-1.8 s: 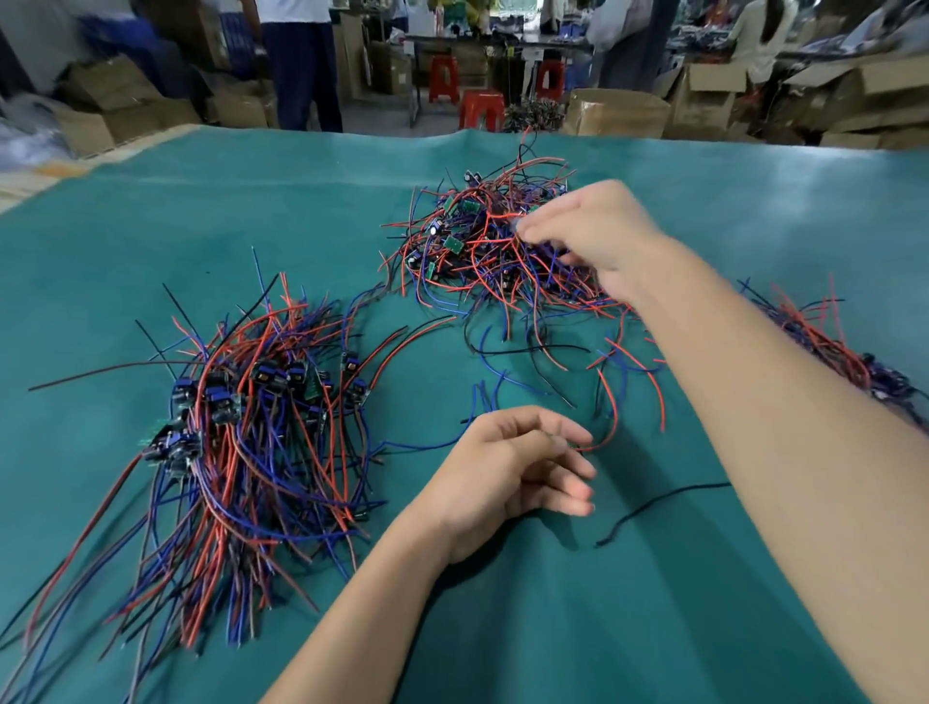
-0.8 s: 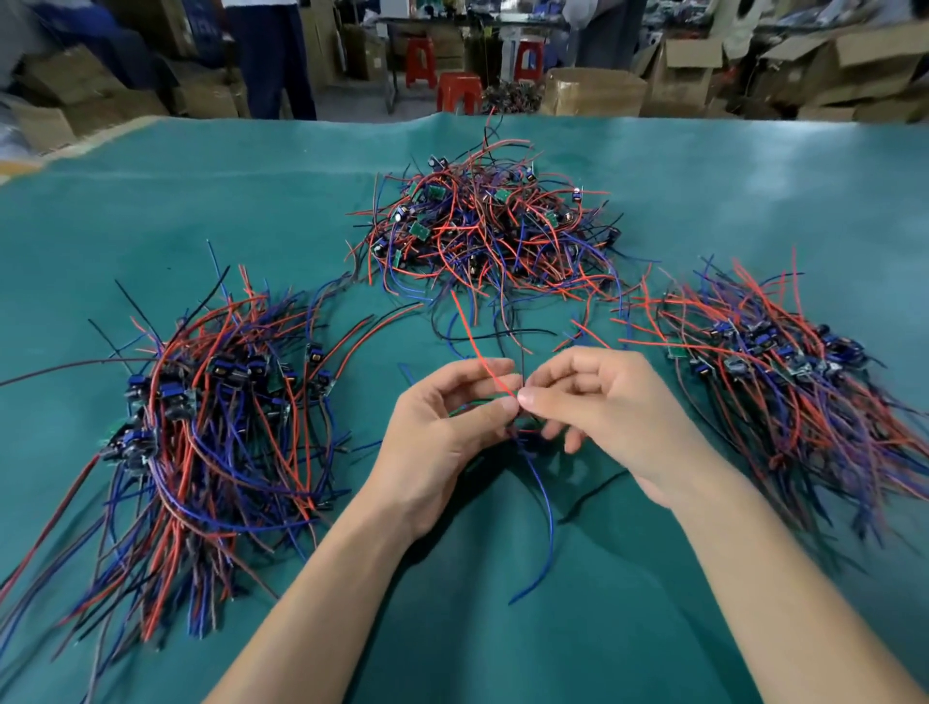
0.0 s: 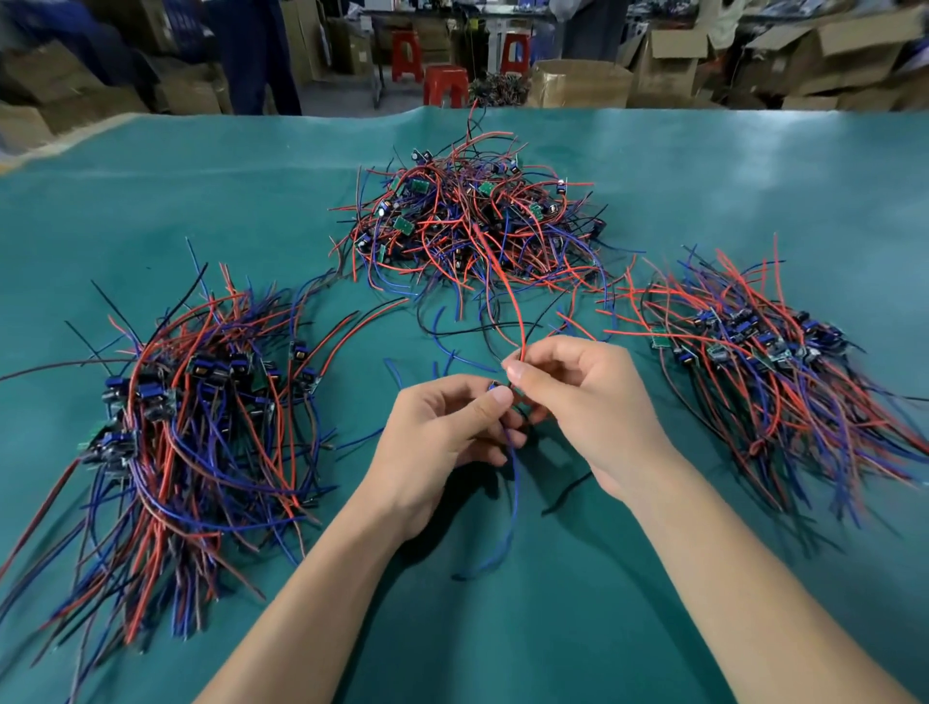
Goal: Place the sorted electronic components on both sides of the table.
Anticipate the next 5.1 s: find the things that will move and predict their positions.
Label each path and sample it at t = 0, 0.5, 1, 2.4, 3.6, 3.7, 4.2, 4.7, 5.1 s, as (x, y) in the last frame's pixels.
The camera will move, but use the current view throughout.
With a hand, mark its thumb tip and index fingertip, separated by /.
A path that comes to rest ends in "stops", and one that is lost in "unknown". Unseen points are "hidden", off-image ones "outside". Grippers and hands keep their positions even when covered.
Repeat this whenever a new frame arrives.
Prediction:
small circuit board with red and blue wires: (508, 395) (525, 414) (508, 395) (732, 319) hidden hidden hidden hidden hidden
small circuit board with red and black wires: hidden hidden hidden hidden hidden hidden (510, 272) (509, 275) (531, 279)
left hand: (509, 395)/(514, 409) (538, 426)/(535, 437) (519, 417)/(524, 400) (511, 416)/(519, 422) stops
right hand: (511, 366)/(507, 371) (607, 318)/(605, 326) (670, 294)/(625, 310) (733, 312)/(791, 338) (510, 273)/(503, 257) (512, 274)/(503, 262) (531, 247)/(524, 249) (526, 275)/(505, 265) (551, 278)/(530, 274)

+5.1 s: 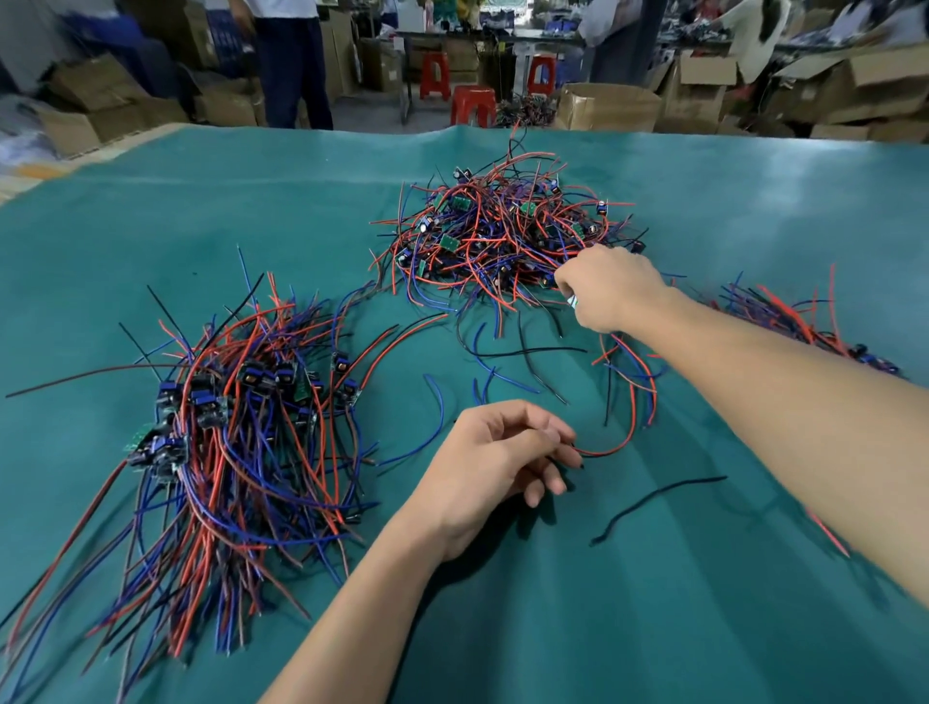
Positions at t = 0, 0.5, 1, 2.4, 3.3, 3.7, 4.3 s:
small circuit board with red and black wires: (572, 300) (572, 241) (561, 366) (558, 436) (562, 380) (819, 330) hidden
left hand: (553, 440)/(568, 444) (552, 439)/(563, 425) (534, 384)/(562, 393) (585, 444)/(567, 447) (537, 408)/(551, 418) (548, 418)/(563, 435) (529, 427)/(548, 433)
right hand: (593, 301)/(571, 295) (572, 257)/(573, 238) (564, 377)/(558, 347) (587, 354)/(590, 371) (549, 389)/(554, 377) (808, 323)/(823, 333) (549, 299)/(556, 298)

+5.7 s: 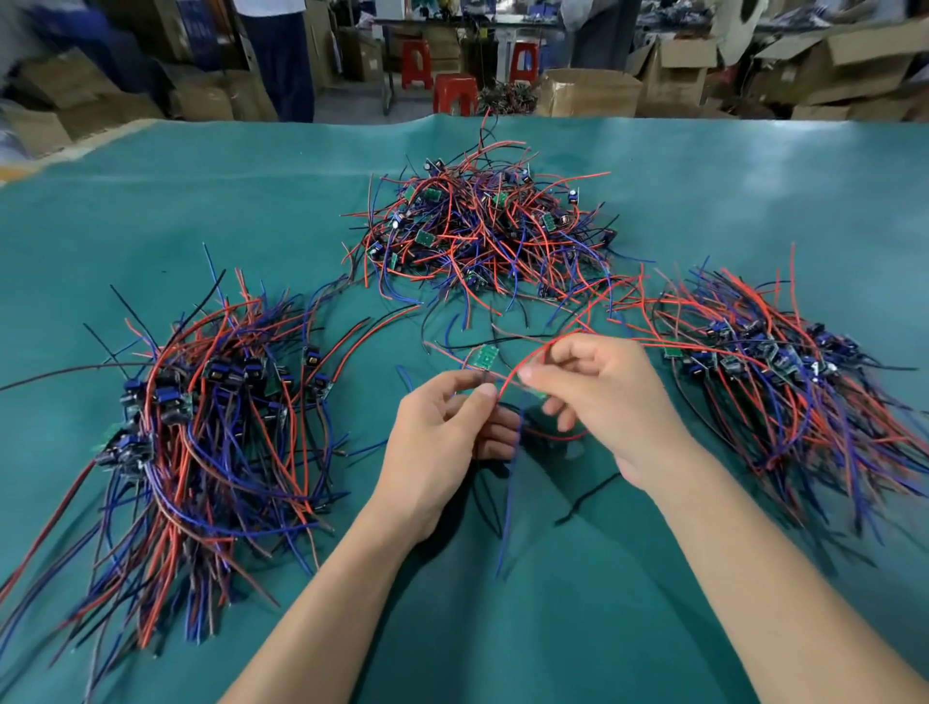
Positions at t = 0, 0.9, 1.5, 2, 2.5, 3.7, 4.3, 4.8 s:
small circuit board with four colored wires: (528, 380) (531, 382) (508, 391) (508, 394) (519, 402) (506, 378) (507, 376) (555, 352)
left hand: (489, 389)/(501, 386) (520, 400)/(530, 389) (521, 401)/(520, 431) (521, 397)/(511, 439) (540, 413)/(520, 446) (509, 389)/(516, 418) (514, 399)/(529, 421) (538, 420)/(558, 438)
right hand: (522, 375)/(532, 382) (534, 367)/(508, 346) (506, 380)/(516, 385) (531, 358)/(546, 379) (596, 322)/(605, 330) (506, 377)/(505, 374) (494, 385)/(507, 371) (556, 350)/(558, 346)

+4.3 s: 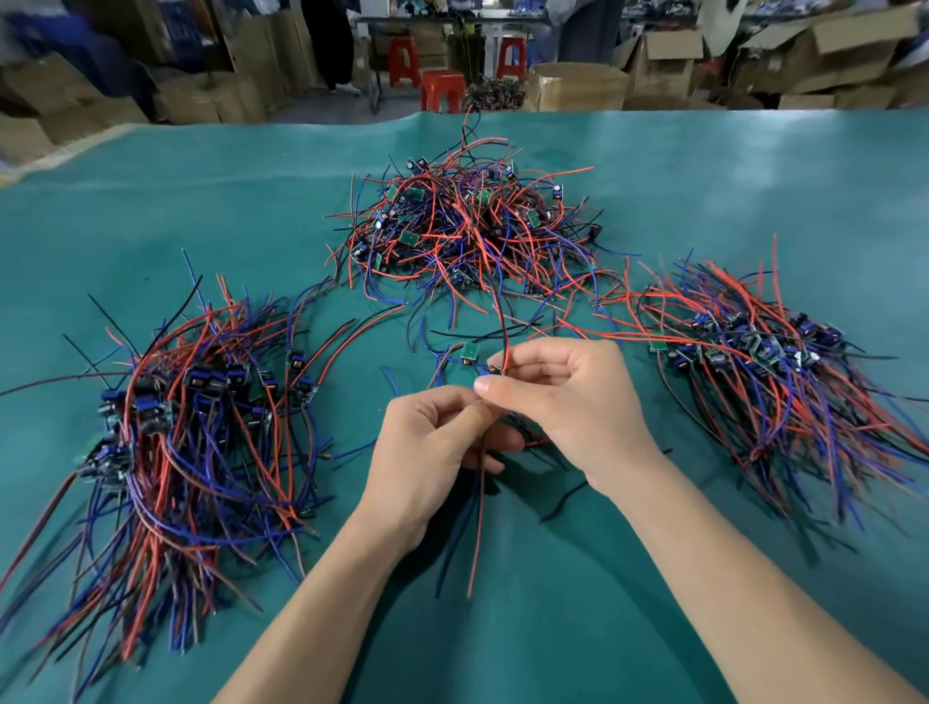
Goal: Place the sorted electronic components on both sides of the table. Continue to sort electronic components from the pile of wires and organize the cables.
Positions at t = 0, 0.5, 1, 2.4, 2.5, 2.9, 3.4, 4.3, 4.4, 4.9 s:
small circuit board with four colored wires: (491, 375) (537, 349) (603, 319) hidden hidden hidden hidden hidden hidden hidden
small circuit board with black wire: hidden hidden hidden (458, 273) (471, 272) (578, 310) (485, 378) (508, 413) (506, 412) (658, 326)
left hand: (498, 398)/(513, 419) (522, 418)/(541, 436) (545, 464)/(572, 459) (496, 425)/(518, 417) (497, 426)/(517, 417) (498, 417)/(507, 389) (488, 390)/(488, 385) (515, 425)/(497, 440) (514, 424)/(498, 439) (488, 409)/(493, 392)
right hand: (478, 384)/(491, 369) (539, 347)/(541, 343) (596, 316)/(606, 315) (466, 283)/(460, 270) (469, 269)/(467, 262) (574, 308)/(553, 298) (494, 390)/(487, 366) (555, 341)/(552, 348) (588, 318)/(578, 336) (649, 305)/(652, 300)

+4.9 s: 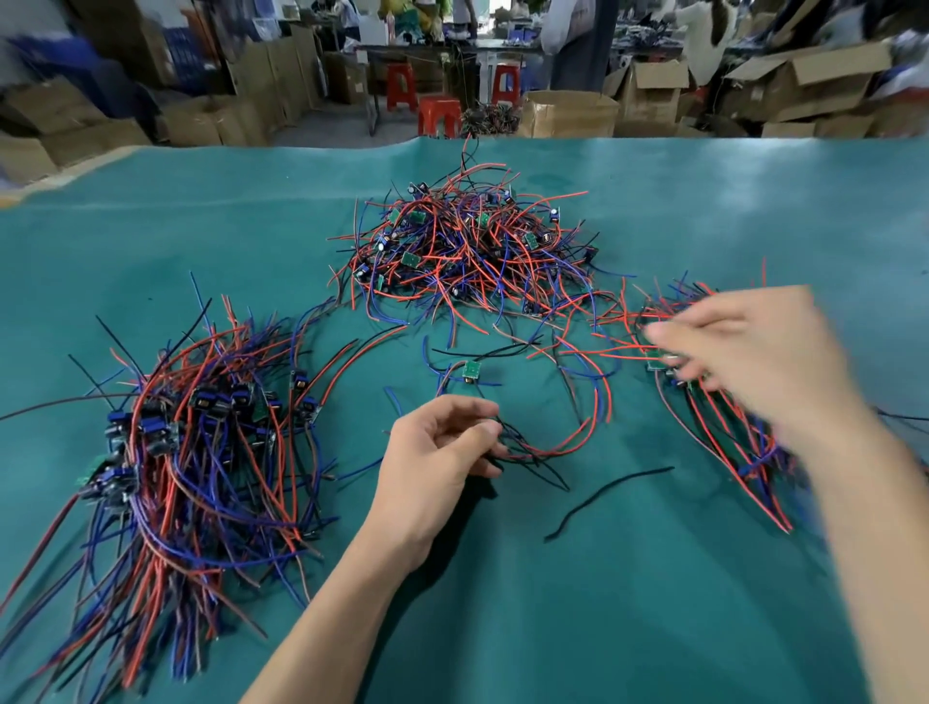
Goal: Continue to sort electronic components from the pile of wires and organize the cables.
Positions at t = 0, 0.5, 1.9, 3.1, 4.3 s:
small circuit board with red, blue and brown wires: hidden (546, 298) (457, 395) (499, 408) (502, 427)
left hand: (491, 428)/(495, 412) (479, 430)/(493, 420) (453, 394)/(432, 396) (477, 387)/(528, 409) (502, 415)/(535, 447)
right hand: (647, 328)/(650, 323) (558, 305)/(539, 298) (602, 390)/(592, 331) (507, 392)/(493, 394) (633, 328)/(604, 348)

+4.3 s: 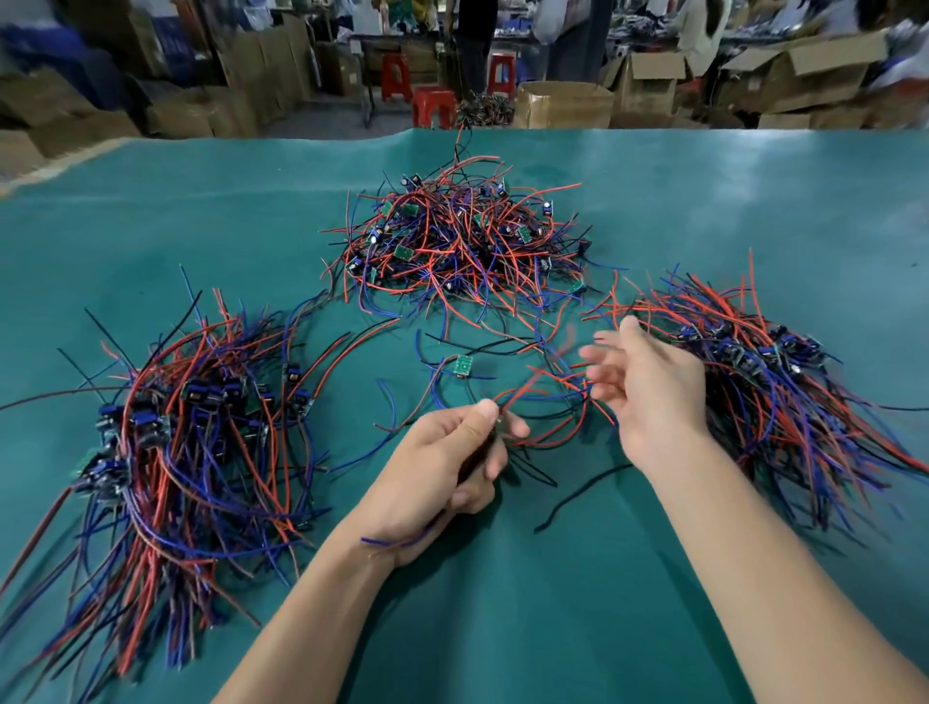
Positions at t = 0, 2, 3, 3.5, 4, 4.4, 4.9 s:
small green circuit board with wires: (463, 366) hidden (537, 332) (506, 420) (477, 389) (505, 427) (786, 223)
small circuit board with red, blue and brown wires: (493, 418) (192, 339) hidden hidden hidden hidden hidden
left hand: (493, 406)/(526, 438) (495, 491)/(516, 462) (494, 408)/(519, 408) (503, 416)/(497, 446) (479, 399)/(494, 425) (509, 424)/(521, 448) (509, 428)/(517, 440)
right hand: (624, 320)/(596, 340) (197, 332)/(281, 332) (550, 329)/(531, 320) (525, 355)/(521, 366) (468, 392)/(464, 396) (546, 334)/(539, 348) (792, 195)/(779, 220)

